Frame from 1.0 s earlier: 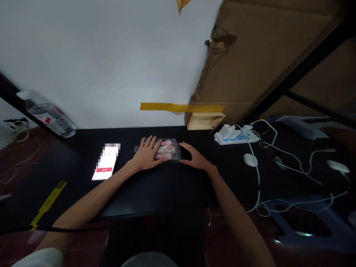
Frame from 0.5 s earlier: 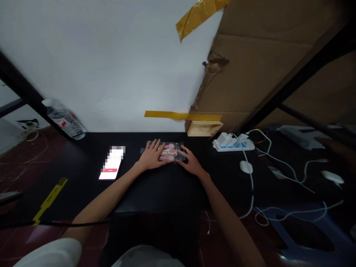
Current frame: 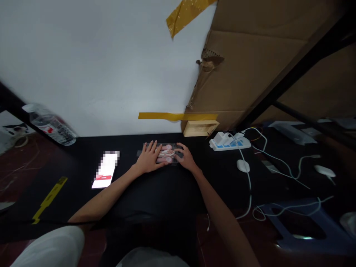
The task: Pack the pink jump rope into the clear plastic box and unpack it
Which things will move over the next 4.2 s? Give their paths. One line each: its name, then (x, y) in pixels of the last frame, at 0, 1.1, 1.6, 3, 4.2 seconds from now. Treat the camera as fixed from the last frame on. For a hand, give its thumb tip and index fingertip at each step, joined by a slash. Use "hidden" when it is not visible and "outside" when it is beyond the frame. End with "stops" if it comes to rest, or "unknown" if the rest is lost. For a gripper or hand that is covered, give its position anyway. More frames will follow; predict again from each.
pink jump rope: (162, 154) (169, 154) (187, 156) (164, 160) (165, 161)
clear plastic box: (160, 154) (157, 154) (157, 145) (155, 140) (155, 140)
left hand: (166, 164)/(162, 146) (164, 164)/(161, 146) (162, 153)/(159, 140) (157, 166)/(159, 154) (164, 169)/(163, 152)
right hand: (174, 155)/(173, 152) (176, 162)/(171, 148) (192, 164)/(189, 153) (169, 166)/(168, 149) (173, 157)/(170, 147)

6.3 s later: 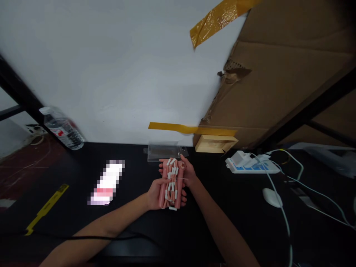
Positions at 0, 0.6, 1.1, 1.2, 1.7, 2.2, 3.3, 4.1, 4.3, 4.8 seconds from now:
pink jump rope: (171, 184) (173, 185) (173, 184) (173, 184) (172, 168) (173, 181) (170, 177) (171, 178) (172, 178) (174, 180)
left hand: (171, 179)/(185, 186) (173, 180)/(190, 189) (172, 180)/(187, 190) (172, 180)/(184, 189) (166, 176)/(169, 166) (171, 192)/(173, 172) (166, 183)/(167, 168) (165, 183)/(167, 168) (165, 184)/(166, 167) (168, 183)/(169, 169)
right hand: (179, 153)/(162, 162) (180, 153)/(161, 161) (181, 153)/(162, 160) (182, 152)/(163, 159) (185, 161)/(178, 156) (181, 183)/(178, 170) (181, 184)/(179, 165) (178, 184)/(177, 167) (177, 185)/(179, 164) (175, 189)/(174, 168)

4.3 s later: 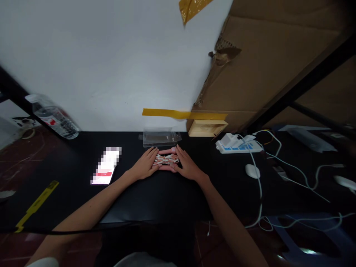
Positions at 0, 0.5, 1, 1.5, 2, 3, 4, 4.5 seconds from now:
pink jump rope: (166, 160) (168, 161) (176, 157) (182, 156) (183, 159) (173, 152) (169, 152) (167, 152)
clear plastic box: (160, 137) (160, 137) (160, 137) (153, 142) (154, 150) (157, 151) (159, 151) (160, 151)
left hand: (160, 165)/(161, 151) (163, 164)/(163, 152) (159, 149)/(159, 138) (153, 146)/(154, 138) (151, 153)/(156, 146) (163, 162)/(162, 146) stops
right hand: (171, 165)/(173, 147) (169, 169)/(168, 151) (179, 168)/(177, 153) (184, 167)/(186, 146) (187, 167)/(186, 148) (187, 159)/(188, 144) (179, 161)/(179, 144) (177, 161)/(176, 146)

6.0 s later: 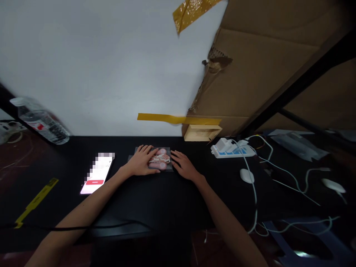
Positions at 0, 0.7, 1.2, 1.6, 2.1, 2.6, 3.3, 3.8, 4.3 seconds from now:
clear plastic box: (153, 159) (151, 159) (151, 158) (156, 162) (159, 162) stops
left hand: (159, 172)/(160, 150) (159, 171)/(159, 150) (158, 169)/(158, 150) (151, 155)/(151, 149) (145, 161)/(149, 149) (148, 166)/(151, 151) (150, 167)/(152, 153) stops
right hand: (171, 162)/(167, 155) (168, 169)/(166, 155) (165, 170)/(167, 153) (172, 159)/(172, 152) (171, 166)/(169, 153) (174, 168)/(171, 154) (175, 167)/(172, 154) (175, 165)/(172, 155) (173, 168)/(173, 153)

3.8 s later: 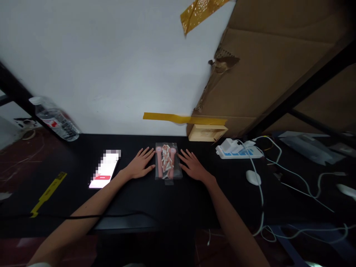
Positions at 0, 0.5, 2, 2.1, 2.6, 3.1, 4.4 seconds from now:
pink jump rope: (166, 162) (165, 161) (164, 157) (164, 156) (164, 157) (165, 159) (175, 157)
clear plastic box: (168, 162) (165, 162) (160, 157) stops
left hand: (155, 166)/(157, 152) (156, 167)/(157, 152) (159, 162)/(163, 149) (159, 162)/(163, 149) (158, 164)/(163, 150) (160, 169)/(164, 151) (164, 168)/(164, 149)
right hand: (179, 164)/(176, 154) (177, 167)/(178, 152) (175, 170)/(178, 154) (176, 170)/(178, 154) (181, 164)/(177, 153) (176, 162)/(174, 158) (182, 167)/(178, 153)

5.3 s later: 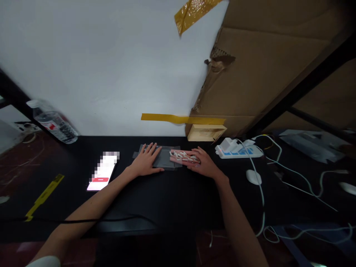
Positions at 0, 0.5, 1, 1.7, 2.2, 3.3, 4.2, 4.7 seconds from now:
pink jump rope: (185, 157) (187, 155) (185, 162) (168, 164) (168, 165) (165, 163) (165, 163) (169, 162)
clear plastic box: (157, 157) (156, 154) (153, 146) (157, 142) stops
left hand: (163, 170)/(162, 147) (162, 166)/(161, 151) (154, 152)/(156, 151) (165, 164)/(167, 155) (166, 175)/(167, 156) (160, 172)/(158, 153) (159, 171)/(160, 154) (167, 173)/(168, 155)
right hand: (187, 167)/(185, 153) (185, 164)/(185, 151) (189, 173)/(188, 156) (165, 171)/(163, 157) (174, 173)/(171, 155) (174, 172)/(177, 153) (176, 167)/(177, 153) (176, 166)/(176, 152)

